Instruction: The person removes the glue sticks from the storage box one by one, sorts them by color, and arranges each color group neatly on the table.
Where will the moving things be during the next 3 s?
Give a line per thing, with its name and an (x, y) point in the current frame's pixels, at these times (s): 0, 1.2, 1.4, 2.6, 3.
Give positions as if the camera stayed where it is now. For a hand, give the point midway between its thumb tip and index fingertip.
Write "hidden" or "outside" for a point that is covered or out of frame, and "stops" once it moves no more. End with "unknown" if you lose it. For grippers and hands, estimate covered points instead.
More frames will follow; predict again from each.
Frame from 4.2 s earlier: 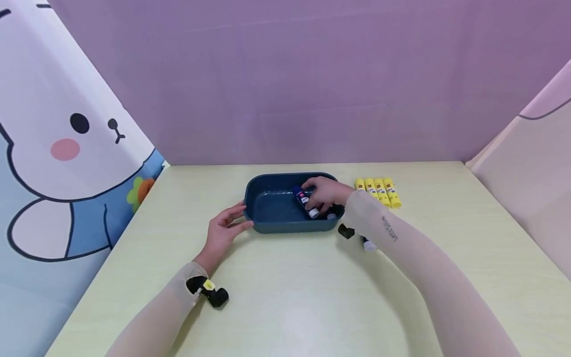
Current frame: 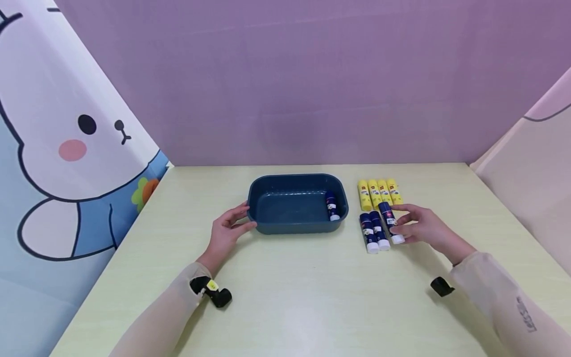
right hand: (390, 219) (389, 228) (391, 228) (362, 195) (345, 187)

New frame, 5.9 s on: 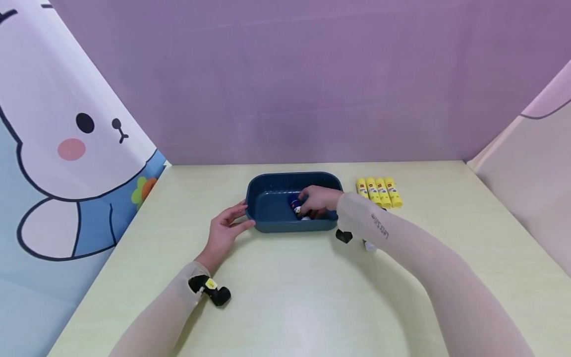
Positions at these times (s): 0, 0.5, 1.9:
blue glue stick with white base: (298, 207) (300, 205) (316, 182)
right hand: (297, 207) (298, 201) (317, 179)

